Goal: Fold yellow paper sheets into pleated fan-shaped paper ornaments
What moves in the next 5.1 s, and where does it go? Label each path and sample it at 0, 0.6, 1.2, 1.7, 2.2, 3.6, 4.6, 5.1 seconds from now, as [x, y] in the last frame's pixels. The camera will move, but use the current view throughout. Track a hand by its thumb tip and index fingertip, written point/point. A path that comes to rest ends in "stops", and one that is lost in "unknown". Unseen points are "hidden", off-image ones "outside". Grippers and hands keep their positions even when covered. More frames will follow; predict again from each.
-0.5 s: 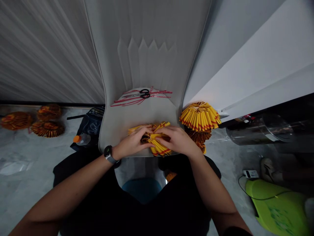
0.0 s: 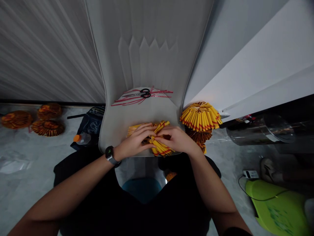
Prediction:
right hand: [156, 139]/[155, 140] [169, 129]/[169, 125] [171, 132]/[168, 131] [172, 136]/[166, 137] [173, 135]/[167, 137] [167, 125]/[164, 124] [171, 135]/[166, 136] [171, 131]/[165, 130]

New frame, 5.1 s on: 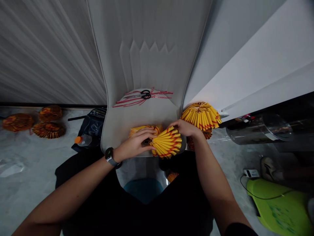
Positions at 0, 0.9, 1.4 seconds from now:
yellow pleated paper ornament with red tips: [161, 140] [157, 133] [159, 133]
left hand: [155, 150]/[158, 137] [154, 136]/[154, 127] [156, 139]/[155, 122]
right hand: [172, 131]/[166, 130] [166, 123]/[163, 123] [175, 143]/[166, 137]

